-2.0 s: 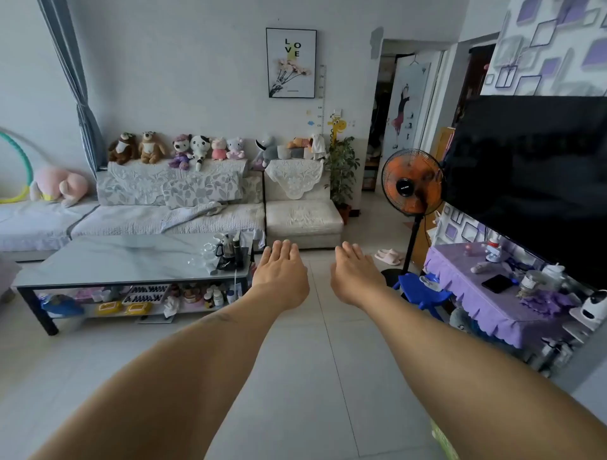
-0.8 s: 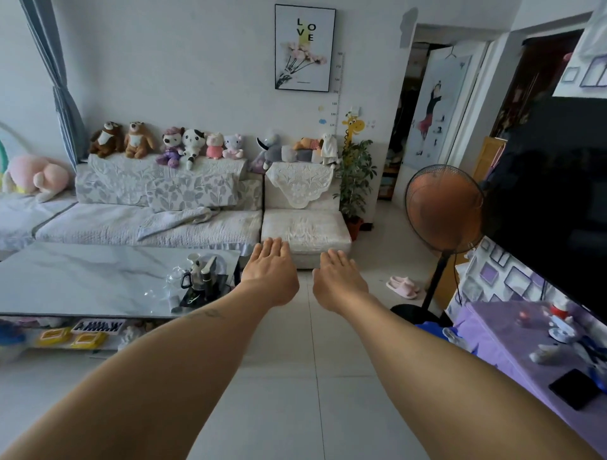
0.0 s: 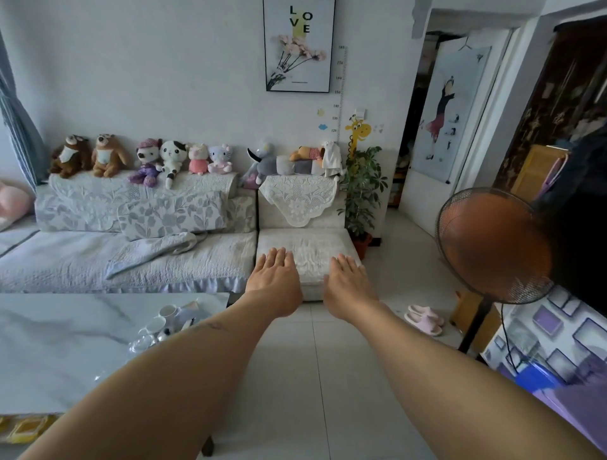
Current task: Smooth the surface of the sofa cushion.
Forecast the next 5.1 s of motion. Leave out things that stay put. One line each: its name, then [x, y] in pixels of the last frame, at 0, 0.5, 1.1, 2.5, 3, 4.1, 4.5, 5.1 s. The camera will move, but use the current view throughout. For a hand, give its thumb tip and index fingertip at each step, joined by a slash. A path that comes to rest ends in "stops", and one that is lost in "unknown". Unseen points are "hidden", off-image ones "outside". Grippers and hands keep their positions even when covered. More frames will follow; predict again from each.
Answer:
left hand: [290, 277]/[284, 246] [304, 215]/[299, 197] [303, 189]/[299, 178] [303, 166]/[298, 161] [296, 181]/[291, 178] [281, 223]/[277, 220] [274, 228]/[270, 225] [273, 228]/[270, 226]
right hand: [327, 275]/[335, 254] [335, 216]/[339, 206] [325, 193]/[328, 187] [312, 167]/[314, 164] [304, 179]/[306, 176] [287, 222]/[291, 220] [281, 228]/[285, 225] [276, 229]/[279, 227]

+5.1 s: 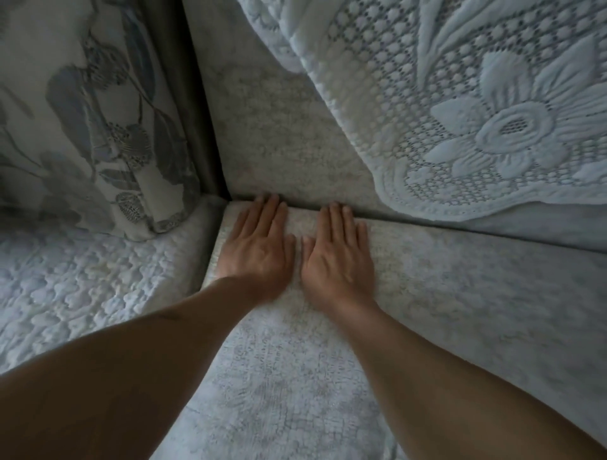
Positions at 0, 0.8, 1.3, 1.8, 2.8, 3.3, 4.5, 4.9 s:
left hand: [290, 230]/[279, 199] [339, 240]/[323, 208] [405, 260]/[390, 224] [483, 232]/[461, 192] [542, 281]/[518, 243] outside/[568, 257] outside outside
right hand: [310, 234]/[329, 207] [371, 250]/[390, 221] [427, 265]/[442, 237] [528, 238]/[551, 206] [558, 282]/[556, 251] outside/[599, 263] outside outside

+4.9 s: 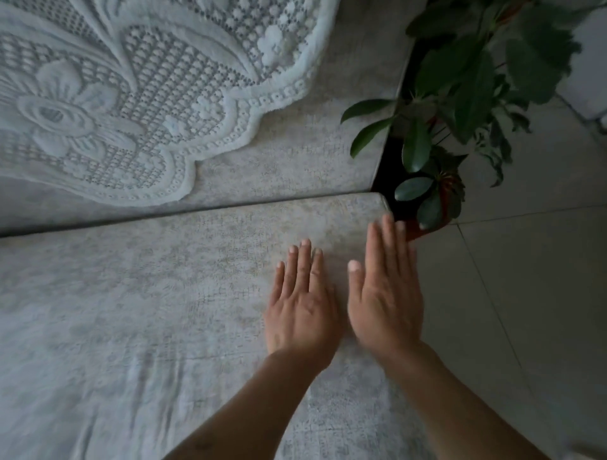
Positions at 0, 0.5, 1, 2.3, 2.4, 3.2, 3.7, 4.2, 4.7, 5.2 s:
left hand: [328, 282]/[312, 246] [312, 292]/[299, 257] [268, 311]/[250, 273] [114, 327]/[94, 290] [110, 325]/[91, 287] [9, 336]/[13, 296] outside outside outside outside
right hand: [356, 263]/[376, 227] [341, 283]/[355, 250] [288, 306]/[307, 268] [142, 322]/[168, 281] [141, 318]/[165, 278] [63, 324]/[97, 282] outside/[18, 302] outside/[13, 300] outside/[22, 365] outside/[15, 366]

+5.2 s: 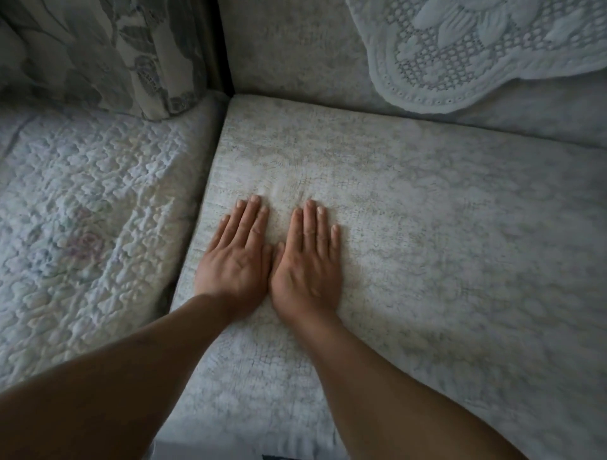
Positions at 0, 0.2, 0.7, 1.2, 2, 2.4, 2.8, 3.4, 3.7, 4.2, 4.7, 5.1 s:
left hand: [269, 241]/[259, 205] [269, 242]/[259, 205] [301, 214]/[290, 175] [345, 247]/[328, 207] [462, 237]/[437, 191] [471, 268]/[440, 225] [546, 288]/[505, 241] [599, 294]/[564, 249] [600, 289]/[566, 246] outside outside outside
right hand: [283, 240]/[306, 207] [284, 240]/[307, 207] [342, 210]/[364, 172] [355, 247]/[377, 214] [492, 241]/[514, 205] [475, 269]/[488, 237] [531, 284]/[552, 253] [597, 297]/outside outside/[598, 263] outside outside outside

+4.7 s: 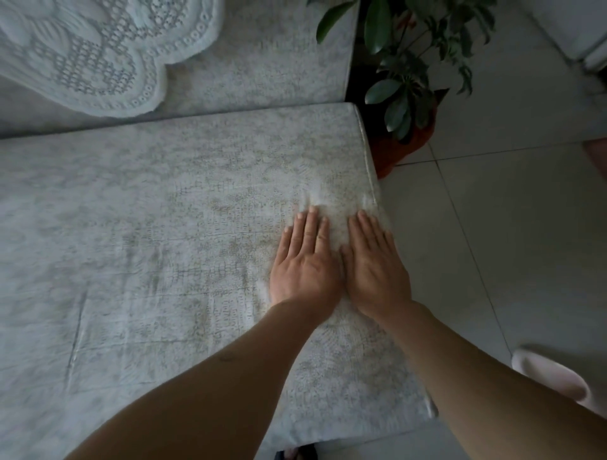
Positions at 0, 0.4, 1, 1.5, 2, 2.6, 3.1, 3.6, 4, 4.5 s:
left hand: [335, 244]/[318, 210] [320, 319]/[302, 274] [277, 325]/[261, 279] [269, 336]/[253, 294] [194, 321]/[192, 280] [147, 324]/[149, 280] [124, 352]/[108, 308] [69, 357]/[47, 314] outside outside
right hand: [347, 244]/[355, 217] [347, 318]/[363, 282] [321, 315]/[339, 274] [304, 327]/[320, 291] [250, 305]/[264, 263] [190, 309]/[215, 265] [158, 335]/[184, 290] [99, 350]/[131, 301] [18, 352]/[48, 301] outside

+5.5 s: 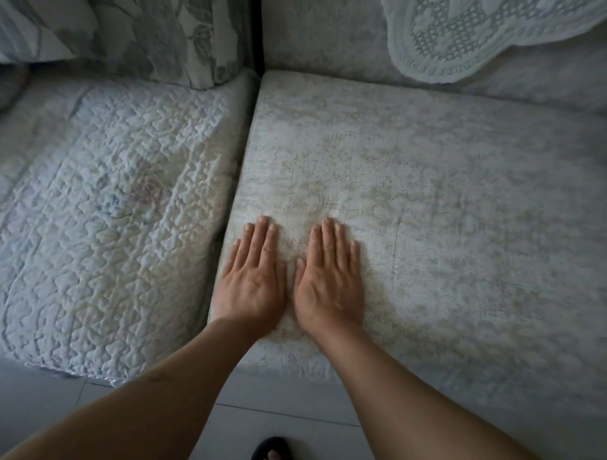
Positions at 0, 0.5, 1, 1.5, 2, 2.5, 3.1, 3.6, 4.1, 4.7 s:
left hand: [280, 259]/[268, 223] [276, 275]/[266, 240] [351, 305]/[331, 264] [408, 289]/[389, 246] [442, 297]/[417, 253] [482, 310]/[453, 266] [528, 318]/[504, 275] outside/[595, 275] outside/[581, 287] [456, 298]/[439, 256]
right hand: [303, 254]/[325, 223] [306, 282]/[316, 248] [364, 306]/[380, 272] [450, 287]/[465, 248] [484, 305]/[494, 267] [510, 320]/[519, 284] [553, 330]/[563, 295] outside outside [469, 303]/[473, 265]

